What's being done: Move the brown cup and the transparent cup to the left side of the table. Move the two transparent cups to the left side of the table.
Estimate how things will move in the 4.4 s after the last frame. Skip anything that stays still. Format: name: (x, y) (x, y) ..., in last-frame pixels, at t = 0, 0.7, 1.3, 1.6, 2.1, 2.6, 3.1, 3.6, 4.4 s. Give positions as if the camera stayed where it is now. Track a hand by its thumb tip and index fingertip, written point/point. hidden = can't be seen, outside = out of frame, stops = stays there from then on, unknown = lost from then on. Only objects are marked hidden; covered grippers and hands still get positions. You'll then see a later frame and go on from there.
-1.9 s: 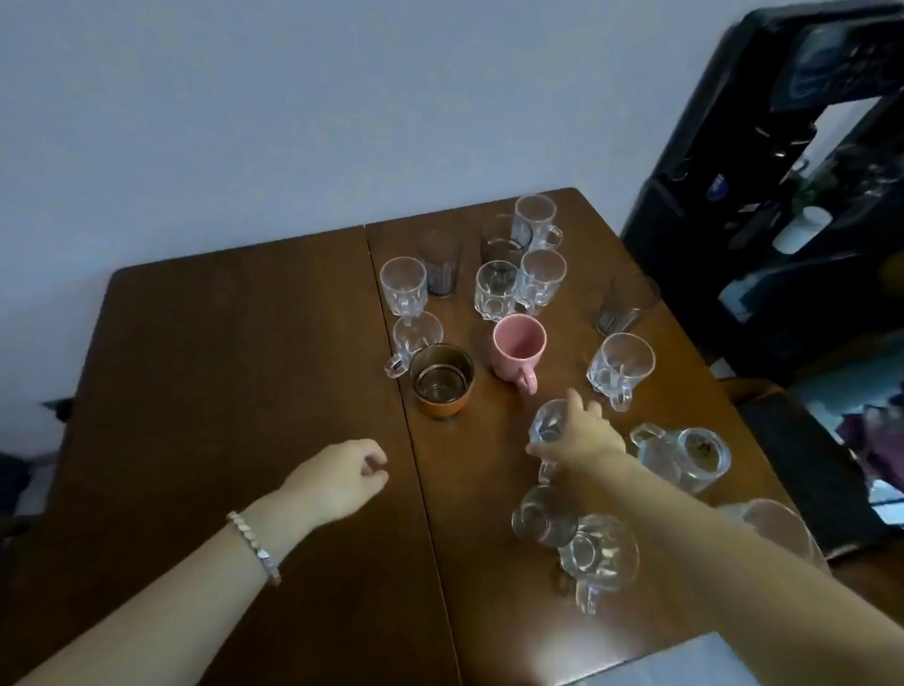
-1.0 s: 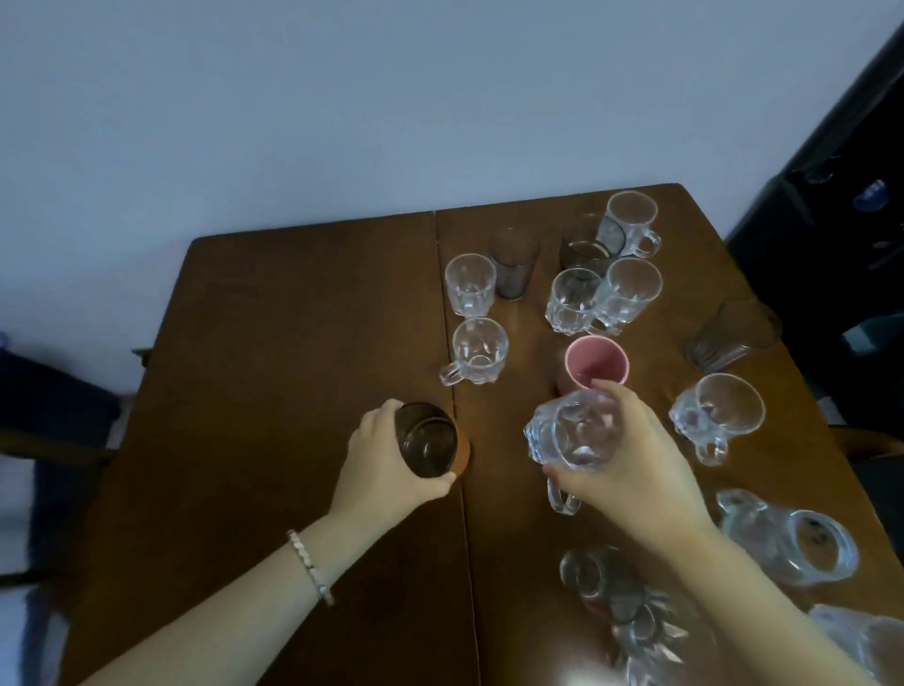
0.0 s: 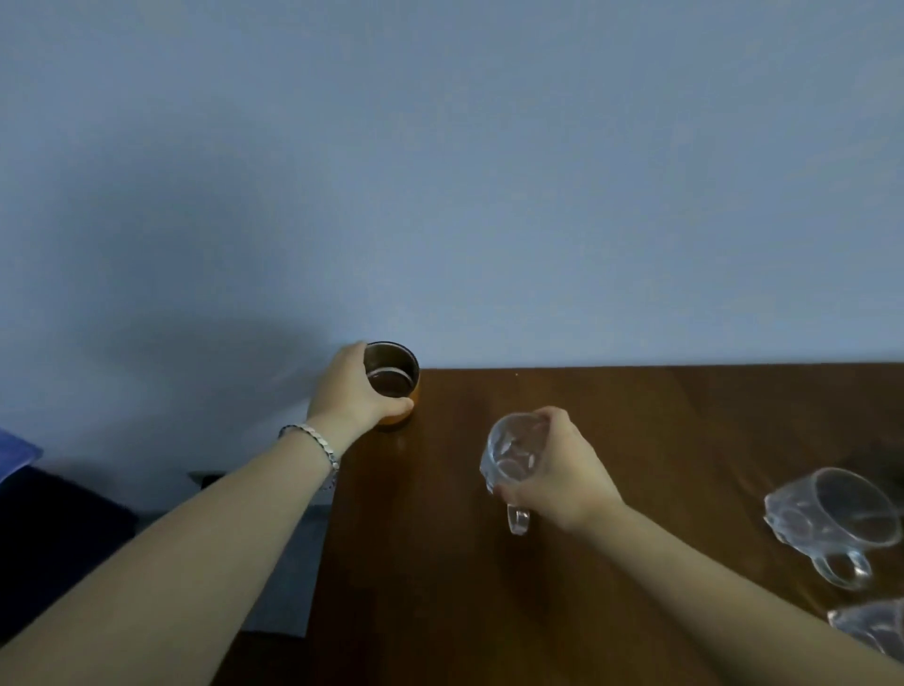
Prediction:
clear glass mug: (514, 455) (461, 391) stops
clear glass mug: (826, 518) (826, 518) (826, 518) (826, 518) (826, 518) (738, 478) (542, 386) stops
clear glass mug: (873, 627) (873, 627) (873, 627) (883, 629) outside outside (674, 431) (588, 376) (604, 383)
left hand: (418, 404)/(377, 352) (414, 403)/(374, 334) outside outside outside/(833, 485) (792, 510)/(723, 431) (568, 399)/(524, 357) (563, 394)/(521, 354) outside/(901, 585)
right hand: (488, 486)/(527, 409) (468, 439)/(499, 381) outside outside outside outside (678, 460)/(684, 380) (588, 397)/(610, 335) outside

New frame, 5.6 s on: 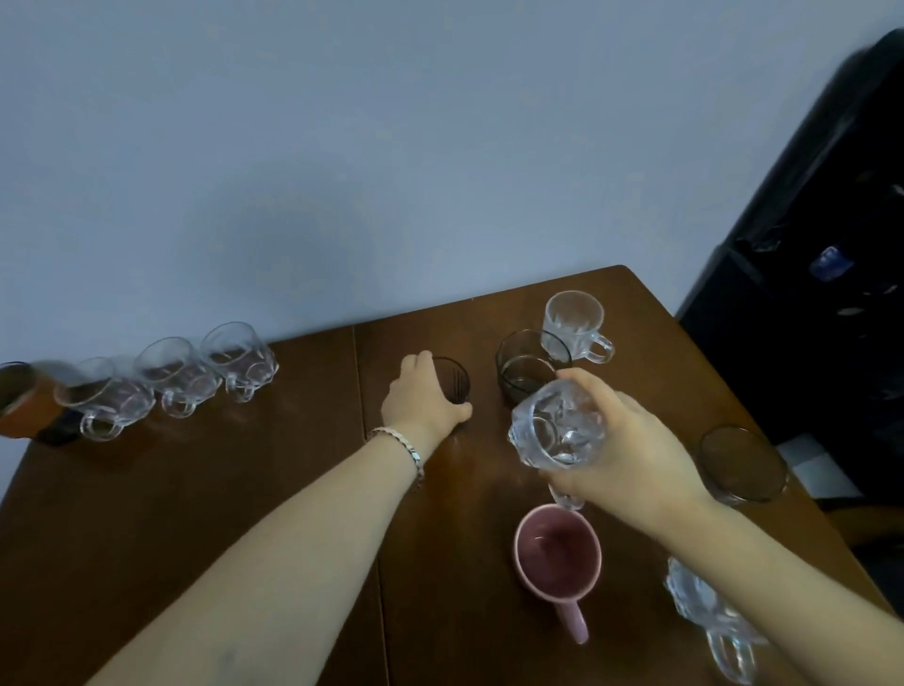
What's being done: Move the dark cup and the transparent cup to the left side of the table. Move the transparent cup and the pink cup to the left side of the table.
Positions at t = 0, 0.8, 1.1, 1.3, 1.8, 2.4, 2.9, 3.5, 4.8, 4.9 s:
dark ribbed glass tumbler: (448, 385) outside outside outside outside outside stops
clear glass mug: (558, 427) (218, 530) (143, 521) (123, 500) (102, 470) (71, 476) stops
clear glass mug: (587, 414) (587, 414) (587, 414) (587, 414) (587, 414) (587, 414) (587, 414) (587, 414) (318, 587) (220, 580)
pink mug: (558, 556) (558, 556) (558, 556) (558, 556) (558, 556) (558, 556) (549, 546) (706, 486) (492, 582) (412, 594)
left hand: (473, 404)/(426, 349) outside outside outside outside (91, 637)/(120, 600) outside (538, 507)/(517, 457) (335, 657)/(310, 581) (224, 648)/(200, 554)
right hand: (539, 472)/(553, 363) (83, 647)/(138, 503) (8, 600)/(94, 490) (4, 559)/(79, 461) (22, 518)/(91, 423) outside/(320, 662) (539, 631)/(578, 489) (689, 563)/(728, 428) outside/(481, 509) outside/(402, 524)

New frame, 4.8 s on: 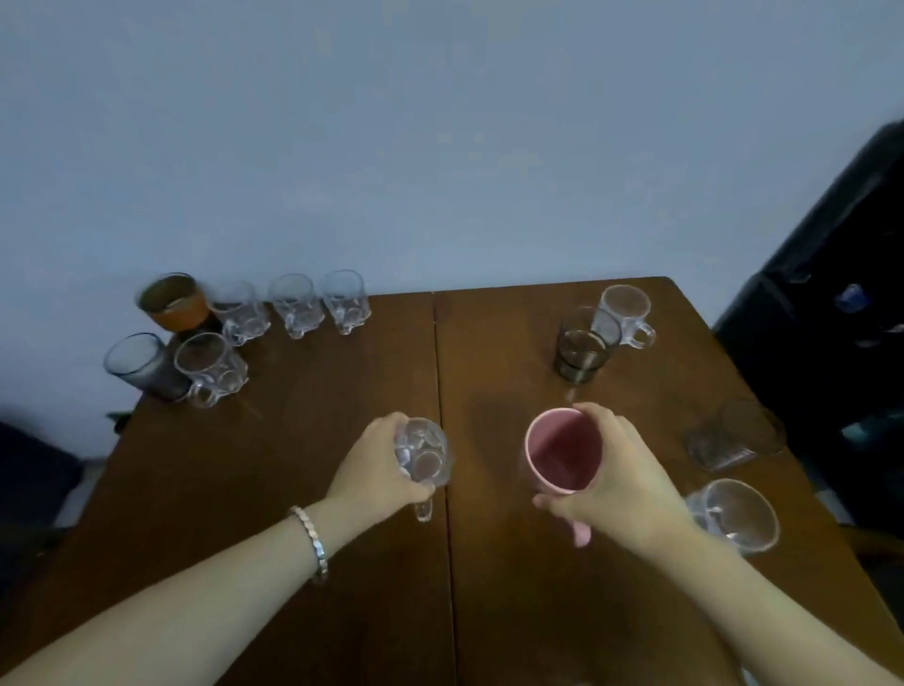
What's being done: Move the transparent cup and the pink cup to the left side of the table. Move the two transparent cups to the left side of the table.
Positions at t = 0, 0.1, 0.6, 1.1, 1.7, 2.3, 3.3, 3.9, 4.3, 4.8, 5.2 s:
clear glass mug: (421, 455) (353, 436) (273, 351) (286, 357) stops
pink mug: (564, 453) (511, 453) (373, 416) (340, 346) (332, 346) stops
clear glass tumbler: outside outside outside outside outside outside outside (102, 518) (114, 434) (128, 431) (117, 436)
clear glass jar mug: hidden hidden hidden hidden hidden (801, 684) (733, 671) (284, 549) (200, 487) (180, 427) (181, 431)
left hand: (440, 492)/(425, 442) (366, 470)/(350, 409) (270, 369)/(262, 318) (278, 373)/(272, 318) (311, 392)/(324, 355) (531, 630)/(537, 607) outside/(551, 641) (113, 538)/(88, 483) (121, 445)/(101, 398) (127, 443)/(114, 394) (184, 506)/(203, 479)
right hand: (530, 504)/(565, 399) (467, 505)/(506, 402) (314, 446)/(364, 375) (305, 362)/(348, 312) (376, 503)/(395, 463) (774, 672)/(837, 612) outside/(752, 621) (246, 589)/(281, 496) (158, 512)/(197, 444) (145, 458)/(194, 377) (281, 568)/(313, 530)

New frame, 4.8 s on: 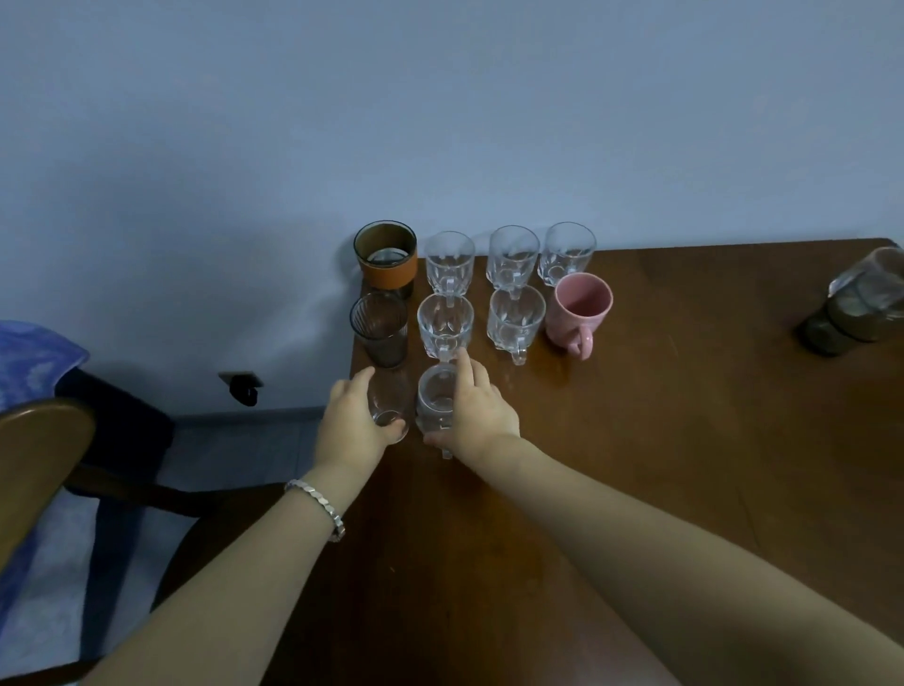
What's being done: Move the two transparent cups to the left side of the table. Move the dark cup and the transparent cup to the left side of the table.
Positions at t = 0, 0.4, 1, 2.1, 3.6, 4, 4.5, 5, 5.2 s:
clear glass mug: hidden hidden outside outside (536, 394) (527, 399) stops
clear glass mug: outside outside outside outside (591, 394) stops
left hand: (401, 419)/(368, 363) (545, 496)/(533, 463) outside outside/(876, 603) (541, 421)/(533, 350) (694, 443)/(669, 434) outside outside outside
right hand: (425, 436)/(457, 345) (637, 560)/(629, 515) outside outside (574, 421)/(626, 351) (800, 530)/(790, 515) outside outside outside

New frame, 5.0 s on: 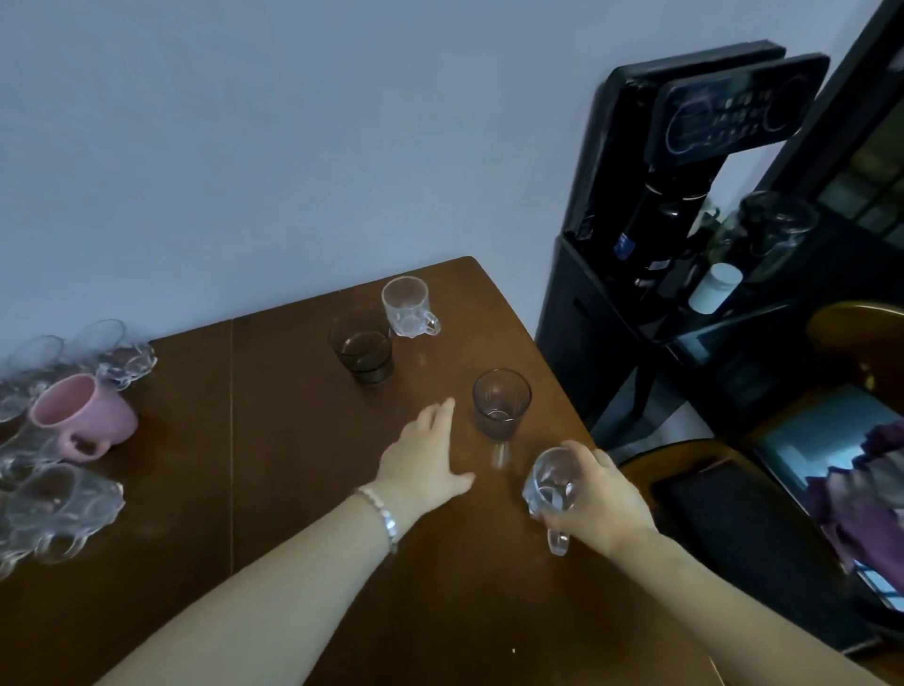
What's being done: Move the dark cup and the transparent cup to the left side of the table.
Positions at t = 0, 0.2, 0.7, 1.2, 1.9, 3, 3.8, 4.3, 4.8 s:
dark smoky glass tumbler: (500, 402) (508, 400) (336, 524) outside outside hidden hidden hidden outside
clear glass mug: (552, 485) (593, 482) (469, 524) outside outside outside stops
dark olive glass cup: (363, 348) (363, 348) (363, 348) (363, 348) (363, 348) (363, 348) (363, 348) (367, 340) (202, 555)
clear glass mug: (408, 307) (408, 307) (408, 307) (408, 307) (408, 307) (408, 307) (408, 310) (473, 344) (357, 471)
left hand: (477, 468)/(452, 390) (527, 432)/(493, 355) (345, 561)/(313, 488) outside outside (163, 531)/(182, 517) (294, 400)/(300, 397) (392, 353)/(334, 316) (219, 599)/(171, 502)
right hand: (532, 510)/(558, 438) (573, 499)/(603, 429) (436, 564)/(458, 468) outside/(25, 629) outside (341, 540)/(367, 510) (396, 325)/(413, 280) (454, 361)/(471, 310) (329, 510)/(348, 423)

